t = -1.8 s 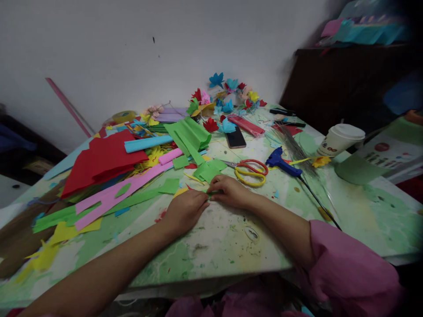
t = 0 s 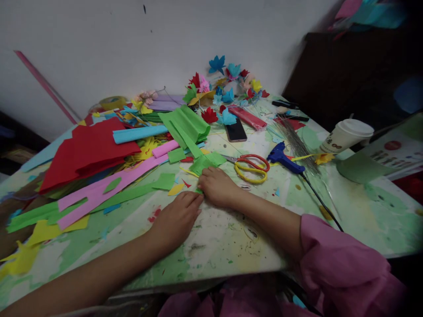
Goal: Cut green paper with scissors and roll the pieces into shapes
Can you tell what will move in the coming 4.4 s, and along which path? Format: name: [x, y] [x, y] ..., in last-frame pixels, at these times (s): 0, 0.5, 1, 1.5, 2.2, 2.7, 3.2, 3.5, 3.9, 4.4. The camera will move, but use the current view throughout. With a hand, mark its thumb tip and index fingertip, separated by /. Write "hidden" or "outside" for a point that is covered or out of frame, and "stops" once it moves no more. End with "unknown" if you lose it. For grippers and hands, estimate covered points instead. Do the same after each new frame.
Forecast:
left hand: [200, 210]/[204, 200] [195, 211]/[203, 200] [197, 206]/[202, 196] [194, 193]/[193, 192] [198, 197]/[199, 198] [198, 206]/[200, 200] [197, 207]/[201, 200] [198, 207]/[200, 200] [198, 207]/[200, 202] [197, 207]/[199, 204]
right hand: [198, 186]/[202, 185] [202, 181]/[206, 179] [202, 189]/[204, 187] [198, 190]/[201, 190] [204, 193]/[202, 194] stops

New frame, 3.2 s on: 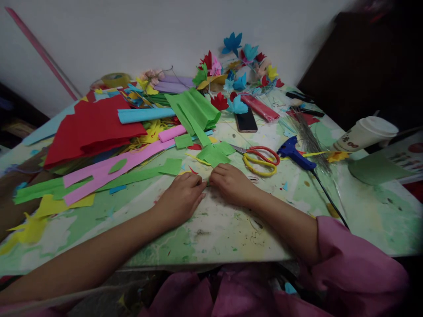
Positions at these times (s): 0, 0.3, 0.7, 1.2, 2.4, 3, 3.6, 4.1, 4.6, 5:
left hand: [205, 195]/[208, 188] [205, 195]/[207, 188] [205, 195]/[207, 190] [204, 194]/[205, 192] [204, 197]/[206, 189] [205, 192]/[207, 192] [206, 183]/[205, 186] [209, 187]/[203, 196] [211, 189]/[204, 198] [212, 188]/[207, 194]
right hand: [211, 184]/[211, 185] [212, 183]/[213, 184] [210, 186]/[213, 185] [211, 184]/[212, 184] [209, 178]/[212, 179] [216, 169]/[217, 172] [212, 183]/[210, 180] [209, 183]/[211, 184] [211, 181]/[218, 186] [209, 182]/[217, 188]

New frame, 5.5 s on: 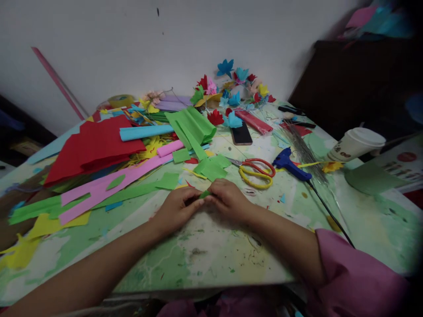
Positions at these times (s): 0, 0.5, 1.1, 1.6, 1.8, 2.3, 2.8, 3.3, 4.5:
small green paper piece: [205, 195] [205, 195] [204, 199] [206, 200] [208, 201] [205, 197] [208, 197] [208, 190] [176, 175]
left hand: [204, 201]/[202, 204] [198, 198]/[201, 197] [195, 196]/[200, 190] [201, 200]/[200, 205] [202, 201]/[199, 209] [201, 196]/[198, 207] [203, 202]/[208, 198] [209, 197]/[209, 197] [177, 174]/[175, 178]
right hand: [204, 199]/[210, 203] [209, 196]/[205, 196] [206, 201]/[208, 206] [206, 203]/[209, 207] [204, 205]/[210, 209] [206, 198]/[216, 205] [211, 190]/[216, 206] [208, 192]/[217, 205] [246, 177]/[254, 167]

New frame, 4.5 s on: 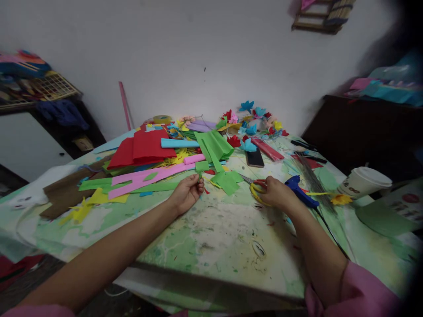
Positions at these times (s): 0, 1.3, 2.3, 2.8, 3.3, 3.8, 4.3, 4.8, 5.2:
small green paper piece: [200, 176] [217, 173] [234, 191] [219, 175] [217, 177] stops
red and yellow handled scissors: [256, 187] [240, 196] [251, 191] [245, 197] [240, 203] stops
left hand: [201, 176]/[199, 178] [222, 177]/[219, 179] [238, 198]/[232, 198] [223, 180]/[219, 180] [223, 184]/[219, 179] [224, 184]/[222, 180] [226, 185]/[224, 181] [226, 185]/[225, 183] [224, 185]/[221, 183]
right hand: [256, 192]/[263, 185] [237, 199]/[240, 185] [235, 192]/[244, 181] [240, 198]/[242, 184] [232, 205]/[236, 188] [231, 205]/[235, 187] [229, 206]/[234, 189] [230, 207]/[236, 195] [231, 206]/[238, 200]

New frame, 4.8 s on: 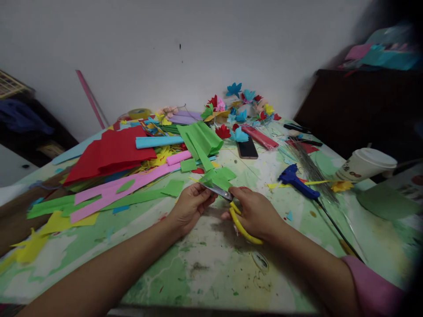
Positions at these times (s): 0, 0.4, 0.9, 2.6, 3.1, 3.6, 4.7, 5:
small green paper piece: [207, 183] [207, 184] [207, 186] hidden hidden [160, 148] [181, 177] [182, 176]
red and yellow handled scissors: [235, 205] [235, 204] [235, 205] [257, 187] stops

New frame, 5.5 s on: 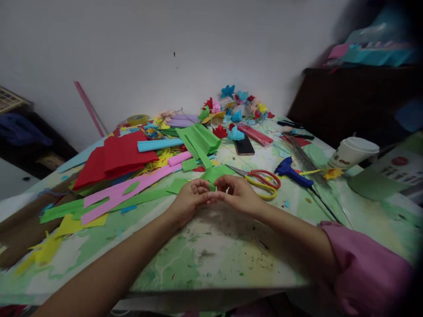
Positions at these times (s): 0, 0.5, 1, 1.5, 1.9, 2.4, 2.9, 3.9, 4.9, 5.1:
small green paper piece: [211, 188] [217, 183] [212, 183] [209, 179] [208, 179] [208, 180] [208, 181] [205, 180] stops
red and yellow handled scissors: [256, 180] [250, 177] [249, 176] [235, 191] [235, 194] [235, 197] stops
left hand: [216, 194]/[211, 187] [222, 189]/[217, 184] [215, 183]/[212, 184] [213, 182]/[209, 180] [213, 183]/[208, 180] [211, 182]/[207, 179] [212, 183]/[207, 180] [211, 182]/[208, 181] [207, 183]/[205, 183] [206, 187]/[204, 185]
right hand: [213, 193]/[213, 188] [242, 177]/[245, 177] [255, 182]/[256, 170] [231, 196]/[231, 183] [229, 203]/[232, 187] [228, 206]/[231, 191] [228, 205]/[230, 193] [231, 206]/[227, 190] [234, 203]/[230, 197] [230, 206]/[229, 198]

